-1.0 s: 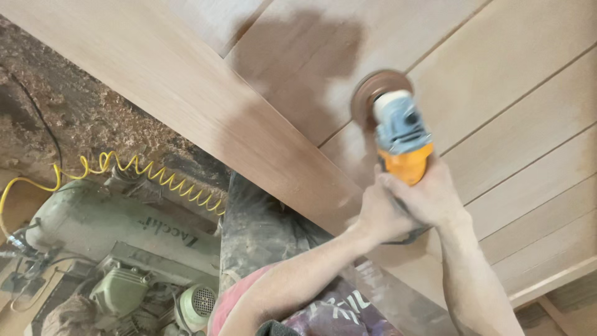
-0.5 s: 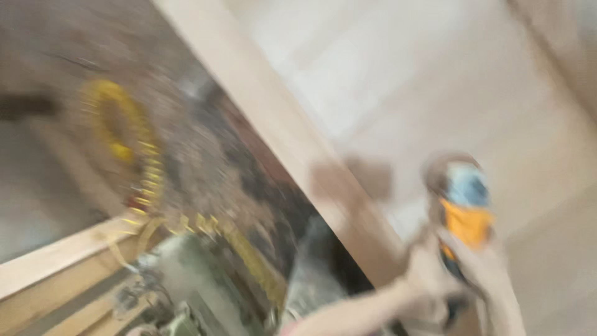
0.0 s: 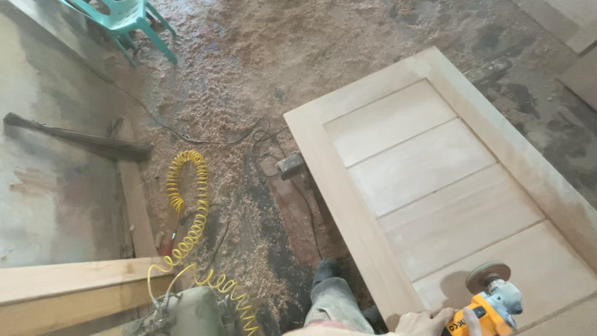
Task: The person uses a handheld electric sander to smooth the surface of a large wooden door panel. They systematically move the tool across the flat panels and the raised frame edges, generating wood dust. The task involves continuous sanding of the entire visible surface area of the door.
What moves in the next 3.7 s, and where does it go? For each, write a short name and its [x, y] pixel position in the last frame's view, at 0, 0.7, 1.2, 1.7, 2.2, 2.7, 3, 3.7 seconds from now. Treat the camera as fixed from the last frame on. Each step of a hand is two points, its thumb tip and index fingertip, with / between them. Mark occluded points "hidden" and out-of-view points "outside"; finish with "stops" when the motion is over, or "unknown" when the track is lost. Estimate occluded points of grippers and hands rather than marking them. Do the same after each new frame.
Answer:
orange and black electric disc sander: [483, 313] [442, 285] [452, 284] outside outside [497, 323] [490, 322] [470, 305]
left hand: [446, 327]/[456, 311] [404, 325]/[411, 321] outside/[421, 326] outside outside [448, 329]/[456, 301] [448, 323]/[455, 297] [433, 326]/[434, 297]
right hand: [464, 300]/[487, 293] [420, 282]/[439, 272] [432, 283]/[441, 278] outside outside [460, 326]/[480, 324] [455, 329]/[478, 332] outside

